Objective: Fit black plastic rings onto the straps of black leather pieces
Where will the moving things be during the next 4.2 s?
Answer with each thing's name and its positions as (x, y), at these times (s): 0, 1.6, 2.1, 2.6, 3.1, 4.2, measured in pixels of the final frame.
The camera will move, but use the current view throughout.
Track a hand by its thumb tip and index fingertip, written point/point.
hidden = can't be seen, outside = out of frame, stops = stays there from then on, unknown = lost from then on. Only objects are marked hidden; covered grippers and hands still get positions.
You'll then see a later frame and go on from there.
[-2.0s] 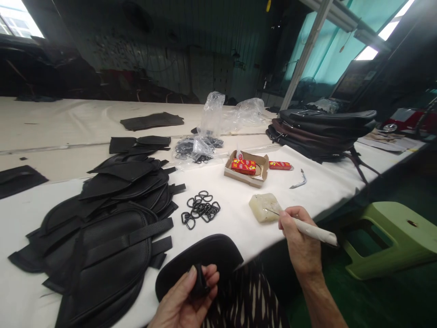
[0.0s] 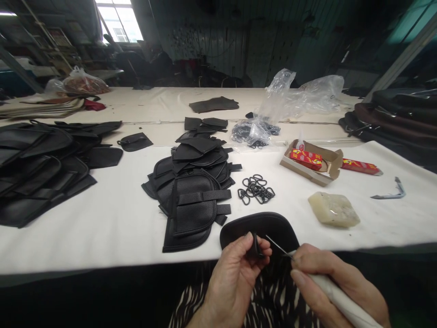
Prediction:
awl with white wrapped handle: (335, 293) hidden hidden (311, 268) (240, 212) (262, 221)
black leather piece with strap: (259, 237) (215, 234) outside hidden hidden hidden
black leather piece with strap: (193, 210) (193, 210) (193, 210) (193, 223) (194, 210) (234, 252)
black plastic D-ring: (255, 256) (221, 258) hidden hidden hidden hidden
left hand: (251, 235)/(259, 240) (215, 231)/(221, 238) (122, 130)/(130, 131) (210, 199)/(217, 203) (209, 200)/(212, 201) (233, 231)/(232, 237)

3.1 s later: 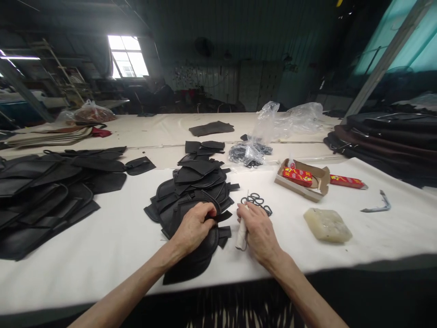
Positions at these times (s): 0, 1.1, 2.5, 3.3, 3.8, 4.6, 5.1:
awl with white wrapped handle: (242, 232) (263, 241) (293, 263) (272, 285) (275, 279) (273, 288) outside
black leather piece with strap: (198, 232) (237, 274) (264, 297) (250, 296) (251, 292) (241, 258) (246, 261)
black plastic D-ring: hidden (254, 226) (271, 238) (256, 249) (256, 254) (251, 273) (248, 288)
left hand: (211, 221)/(214, 222) (235, 251)/(235, 258) (263, 262)/(262, 266) (257, 256)/(258, 254) (255, 255)/(257, 254) (240, 253)/(261, 281) (248, 259)/(258, 269)
right hand: (247, 219)/(236, 215) (262, 230)/(257, 229) (281, 241)/(283, 243) (275, 264)/(262, 264) (263, 258)/(268, 258) (260, 258)/(268, 268) (265, 308)/(261, 326)

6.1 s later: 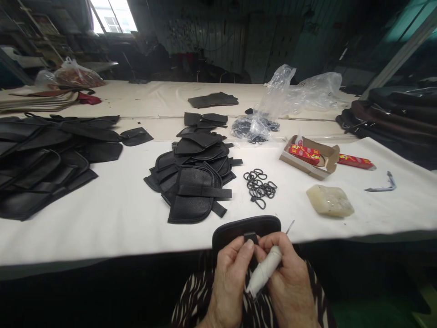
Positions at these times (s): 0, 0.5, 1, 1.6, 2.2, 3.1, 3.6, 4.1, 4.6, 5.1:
awl with white wrapped handle: (266, 269) (269, 267) (267, 265) (259, 279) (259, 294) (425, 287) (392, 238) (397, 237) (359, 262) (332, 257)
black leather piece with strap: (246, 232) (247, 233) (247, 233) (248, 231) (249, 230) (254, 219) (255, 220) (256, 222) stops
left hand: (253, 239)/(261, 246) (257, 239)/(264, 249) (257, 239)/(261, 252) (253, 233)/(259, 243) (253, 234)/(252, 245) (255, 224)/(258, 225) unknown
right hand: (258, 245)/(262, 255) (258, 243)/(265, 254) (257, 243)/(265, 255) (259, 253)/(258, 261) (259, 265)/(254, 250) (375, 243)/(348, 238) (364, 211)/(359, 221) (362, 208)/(357, 217) (323, 237)/(319, 244) (299, 235)/(296, 244)

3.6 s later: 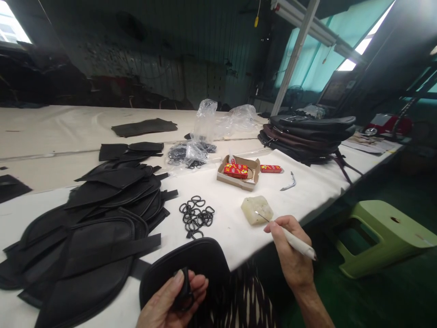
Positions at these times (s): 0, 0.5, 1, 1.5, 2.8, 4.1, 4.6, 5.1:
awl with white wrapped handle: (292, 240) (294, 237) (268, 286) (250, 292) hidden (217, 308) (213, 315) (208, 322)
black leather piece with strap: (187, 274) (188, 276) (189, 279) (189, 279) (189, 283) (171, 296) hidden outside
black leather piece with strap: (85, 269) (85, 269) (85, 269) (85, 269) (85, 269) (85, 269) (85, 269) (102, 276)
black plastic D-ring: (185, 308) (184, 310) (184, 313) (182, 313) (180, 316) outside hidden hidden
right hand: (273, 222)/(273, 232) (272, 220)/(272, 228) (241, 271)/(242, 279) (221, 279)/(223, 290) unknown

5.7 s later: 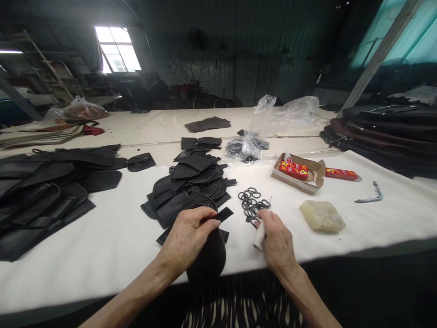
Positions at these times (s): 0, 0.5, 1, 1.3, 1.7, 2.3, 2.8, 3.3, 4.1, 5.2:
awl with white wrapped handle: (261, 232) (254, 236) (257, 228) (261, 235) (261, 249) (249, 257) (249, 265) (266, 250) (253, 320) (262, 294)
black leather piece with strap: (207, 253) (231, 285) (231, 291) (231, 291) (235, 291) (240, 291) (238, 294) (250, 287) (243, 253) (244, 259)
black plastic D-ring: hidden hidden (256, 217) (257, 226) (252, 231) (243, 235) (240, 242) (245, 236) hidden hidden
left hand: (219, 221)/(220, 229) (243, 242)/(245, 252) (240, 243)/(243, 253) (240, 243)/(243, 253) (240, 243)/(244, 255) (238, 243)/(246, 252) (237, 244)/(243, 240) (247, 238)/(250, 235) (244, 252)/(248, 260) (251, 265)/(261, 287)
right hand: (261, 223)/(256, 221) (262, 224)/(253, 223) (267, 226)/(255, 221) (272, 234)/(262, 224) (260, 235)/(258, 241) (259, 243)/(247, 247) (249, 244)/(246, 252) (250, 232)/(260, 236) (248, 300)/(239, 326) (255, 269)/(258, 279)

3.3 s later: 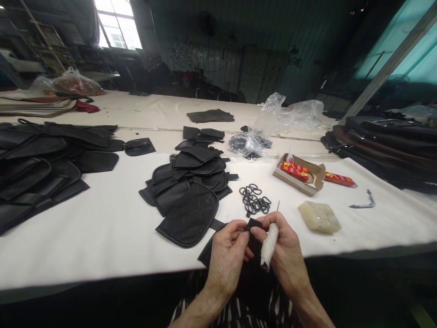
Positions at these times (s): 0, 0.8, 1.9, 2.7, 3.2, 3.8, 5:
awl with white wrapped handle: (270, 244) (257, 310) (262, 285) (259, 279) (265, 313) (265, 312) (269, 314)
black leather piece with strap: (251, 278) (245, 246) stops
left hand: (250, 231)/(252, 229) (246, 245)/(249, 253) (253, 257)/(262, 278) (252, 256)/(258, 278) (249, 252)/(258, 271) (251, 255)/(254, 275) (253, 255)/(259, 271)
right hand: (255, 226)/(263, 230) (252, 290)/(242, 314) (256, 262)/(258, 271) (259, 260)/(262, 270) (261, 277)/(258, 285) (261, 276)/(258, 281) (258, 279)/(263, 293)

